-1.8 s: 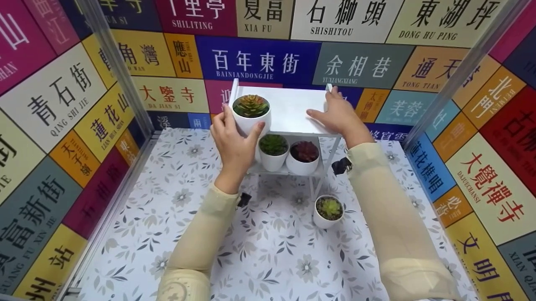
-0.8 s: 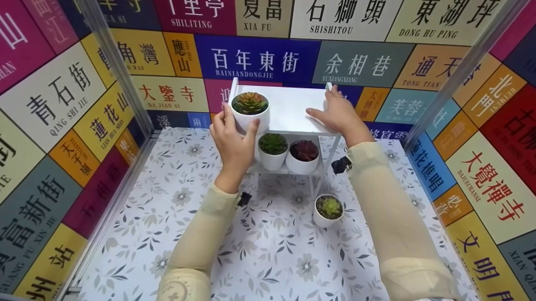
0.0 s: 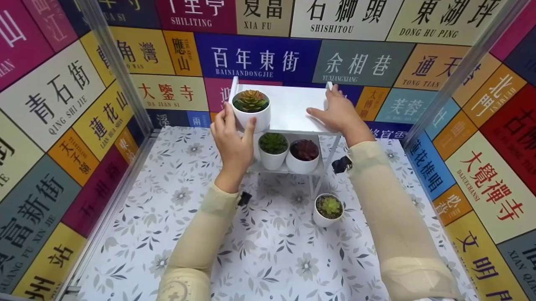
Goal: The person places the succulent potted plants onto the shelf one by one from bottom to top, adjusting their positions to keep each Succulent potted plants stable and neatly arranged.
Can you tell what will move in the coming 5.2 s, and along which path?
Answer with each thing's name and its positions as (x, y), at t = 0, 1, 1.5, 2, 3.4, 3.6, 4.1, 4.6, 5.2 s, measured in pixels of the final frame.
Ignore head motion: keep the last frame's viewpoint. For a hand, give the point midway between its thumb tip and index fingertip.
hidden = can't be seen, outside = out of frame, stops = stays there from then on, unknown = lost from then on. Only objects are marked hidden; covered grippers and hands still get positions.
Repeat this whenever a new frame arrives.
left hand: (246, 106) (246, 117) (251, 139) (264, 162) (303, 196) (306, 196) (310, 198) (317, 200) (320, 203)

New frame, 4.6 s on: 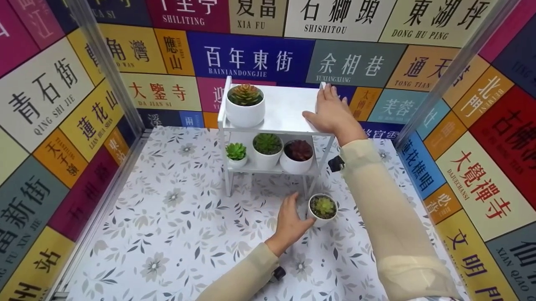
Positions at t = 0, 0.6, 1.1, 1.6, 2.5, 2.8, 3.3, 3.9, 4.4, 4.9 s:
left hand: (311, 200) (314, 203) (316, 202) (321, 203) (327, 206) stops

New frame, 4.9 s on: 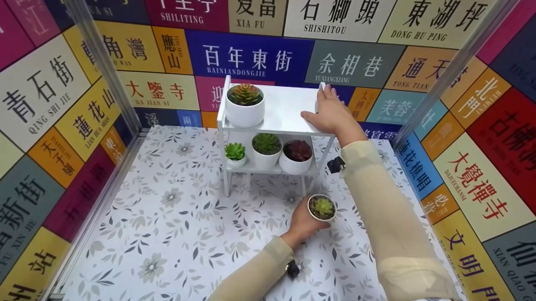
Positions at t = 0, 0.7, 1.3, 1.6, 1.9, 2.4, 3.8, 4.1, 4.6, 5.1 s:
light green succulent in white pot: (322, 209) (319, 213) (316, 212) (314, 213) (309, 210) (304, 209) (292, 198) (291, 190) (288, 181) (287, 173)
left hand: (327, 206) (326, 209) (322, 209) (320, 209) (316, 208) (311, 205) (300, 193) (298, 187) (295, 177) (294, 167)

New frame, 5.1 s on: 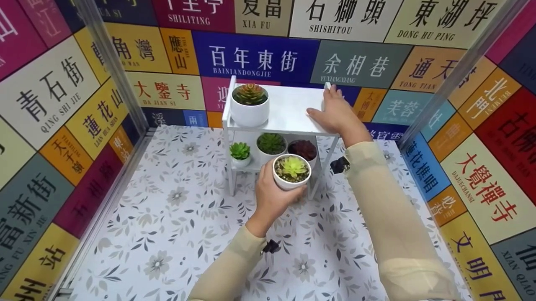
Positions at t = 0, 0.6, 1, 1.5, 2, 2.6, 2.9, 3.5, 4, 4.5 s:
light green succulent in white pot: (291, 172) (288, 156) (287, 149) (290, 137) (294, 125) (297, 117) (298, 112) (298, 112) (298, 112) (296, 107)
left hand: (299, 167) (295, 151) (295, 144) (298, 132) (301, 121) (304, 114) (304, 108) (302, 109) (298, 109) (294, 107)

